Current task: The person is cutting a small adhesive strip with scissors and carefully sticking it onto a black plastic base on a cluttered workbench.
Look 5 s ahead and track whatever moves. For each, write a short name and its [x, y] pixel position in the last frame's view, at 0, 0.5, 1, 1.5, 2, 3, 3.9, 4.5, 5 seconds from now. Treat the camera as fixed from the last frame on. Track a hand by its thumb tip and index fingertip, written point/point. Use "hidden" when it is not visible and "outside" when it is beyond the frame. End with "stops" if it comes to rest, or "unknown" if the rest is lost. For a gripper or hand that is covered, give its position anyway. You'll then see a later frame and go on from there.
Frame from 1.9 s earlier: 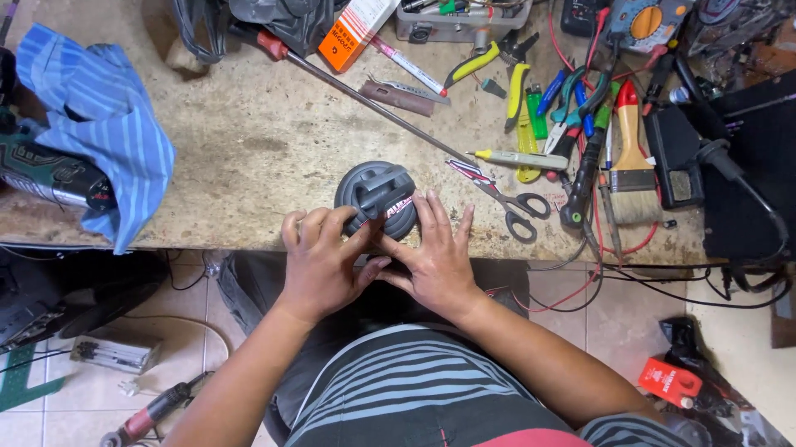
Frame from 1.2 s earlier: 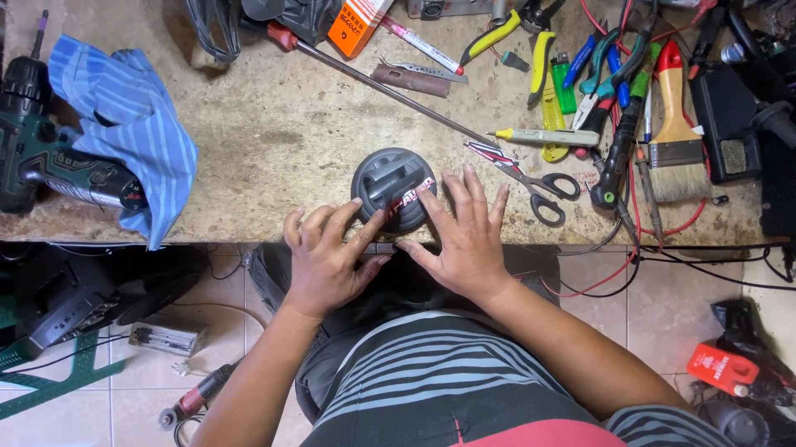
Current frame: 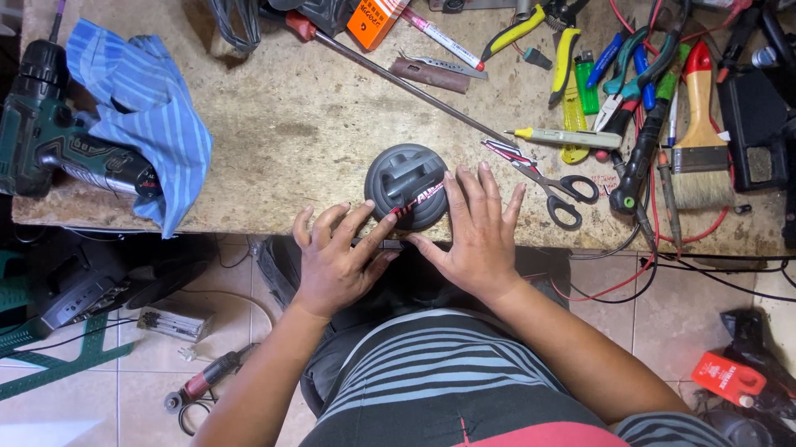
red and white lettered sticker strip: [419, 200] [417, 199] [421, 197] [421, 197] [421, 197] [421, 197] [426, 202] [449, 222] [421, 201]
left hand: [394, 251]/[395, 218] [394, 250]/[392, 219] [380, 261]/[353, 214] [376, 280]/[363, 273] [382, 231]/[366, 198] [414, 238]/[376, 200] [412, 253]/[396, 248] [414, 240]/[407, 226] [393, 208]/[377, 190]
right hand: [409, 239]/[446, 176] [409, 241]/[445, 178] [425, 239]/[475, 174] [447, 228]/[474, 186] [460, 229]/[481, 189] [447, 163]/[441, 140] [439, 167]/[440, 149] [477, 206]/[488, 200] [449, 198]/[455, 191]

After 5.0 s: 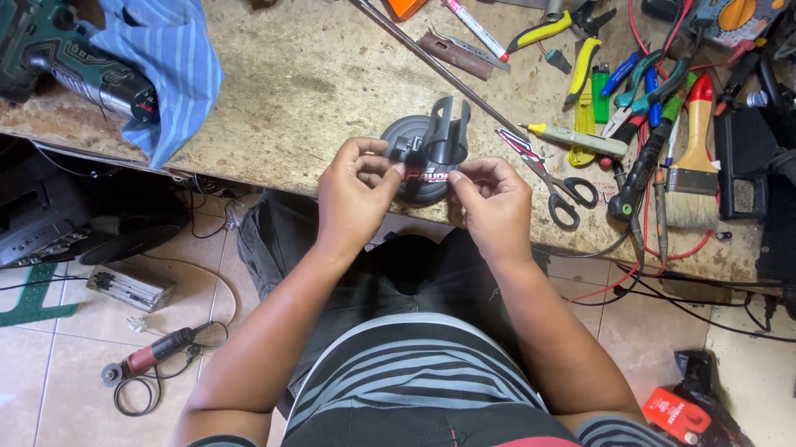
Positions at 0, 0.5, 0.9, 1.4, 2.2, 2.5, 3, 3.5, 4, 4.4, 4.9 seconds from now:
red and white lettered sticker strip: [425, 175] [426, 172] [418, 172] [420, 173] [423, 172] [424, 172] [424, 170] [426, 171] [420, 173] [450, 218] [460, 196]
left hand: [399, 171]/[386, 152] [398, 167]/[390, 150] [377, 160]/[377, 143] [426, 213]/[412, 178] [451, 218]/[427, 173] [445, 220]/[426, 176] [450, 224]/[430, 178] [433, 224]/[428, 184] [427, 215]/[410, 177] [422, 217]/[411, 179] [405, 219]/[397, 205]
right hand: [455, 174]/[462, 168] [456, 173]/[461, 168] [457, 174]/[462, 168] [453, 176]/[459, 170] [460, 172]/[462, 166] [468, 170]/[470, 165] [474, 174]/[476, 166] [433, 215]/[434, 181] [450, 174]/[469, 150] [479, 221]/[496, 208] [497, 202]/[507, 181]

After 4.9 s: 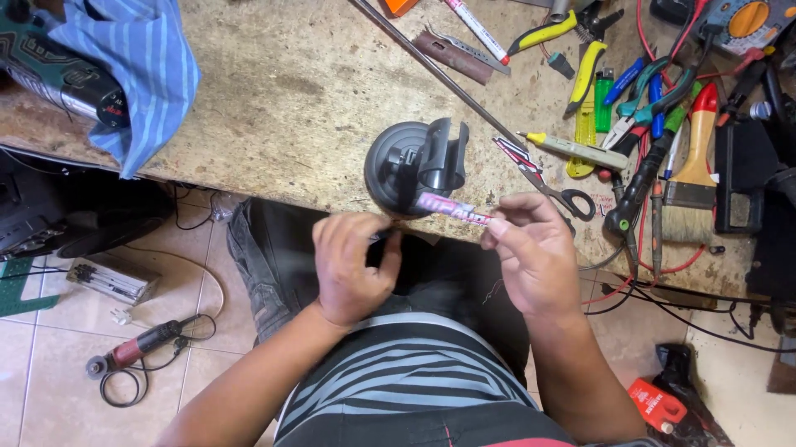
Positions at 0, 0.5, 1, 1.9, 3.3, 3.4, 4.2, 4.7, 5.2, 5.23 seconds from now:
red and white lettered sticker strip: [454, 210] [414, 187] [413, 186] [412, 183] [403, 184] [401, 184] [414, 187] [415, 187] [421, 200] [421, 202]
left hand: [397, 236]/[389, 223] [394, 233]/[394, 209] [419, 233]/[410, 191] [433, 230]/[422, 185] [387, 236]/[392, 189] [385, 237]/[388, 202] [373, 202]/[396, 191] [371, 197]/[390, 186] [367, 196]/[378, 169] [371, 193]/[379, 160]
right hand: [493, 222]/[504, 200] [447, 186]/[461, 176] [442, 181]/[456, 175] [444, 178]/[457, 173] [388, 245]/[403, 191] [387, 242]/[405, 184] [453, 202]/[445, 195] [452, 199]/[444, 193] [458, 200]/[454, 198] [463, 204]/[459, 195]

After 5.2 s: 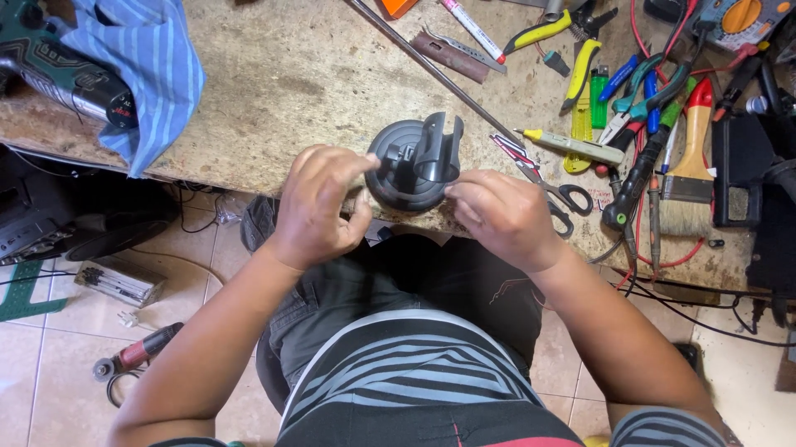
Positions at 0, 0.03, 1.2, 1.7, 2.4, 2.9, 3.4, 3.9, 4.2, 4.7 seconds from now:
red and white lettered sticker strip: [417, 194] [417, 196] [451, 199] [459, 206] [461, 214] [460, 222] [457, 231] [437, 209] [442, 202] [452, 195]
left hand: [364, 191]/[374, 163] [368, 188]/[375, 155] [414, 227]/[406, 214] [465, 224]/[474, 172] [468, 215]/[451, 177] [467, 225]/[445, 185] [463, 235]/[449, 193] [404, 227]/[410, 192] [401, 214]/[401, 197] [386, 215]/[384, 207]
right hand: [453, 194]/[449, 191] [458, 198]/[454, 189] [492, 209]/[484, 207] [496, 214]/[480, 203] [482, 212]/[485, 207] [483, 213]/[483, 214] [473, 231]/[474, 194] [479, 198]/[488, 185] [477, 189]/[480, 180] [488, 47]/[487, 12]

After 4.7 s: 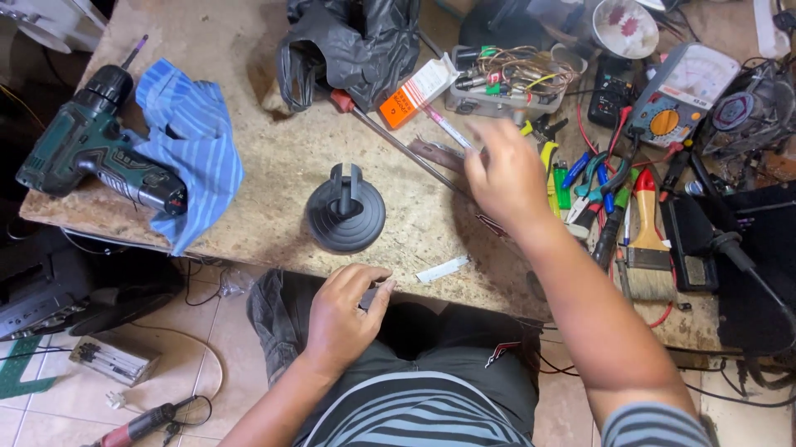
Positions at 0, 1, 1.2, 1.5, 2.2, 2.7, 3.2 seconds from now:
orange and white glue box: [417, 92] [448, 239] [441, 214] [427, 228] [428, 169] stops
small translucent glue bottle: hidden [429, 93] [416, 93] [436, 131] [511, 270] [476, 313] [496, 293]
left hand: [392, 282]/[390, 275] [449, 261]/[439, 225] [440, 240]/[427, 210] [426, 249]/[415, 229] [518, 234]/[535, 227] [464, 293]/[474, 291] [484, 277]/[490, 276]
right hand: [469, 149]/[467, 126] [481, 221]/[475, 185] [424, 107]/[418, 94] [419, 76]/[409, 73] [508, 273]/[491, 263] [459, 314]/[439, 295] [475, 298]/[465, 276]

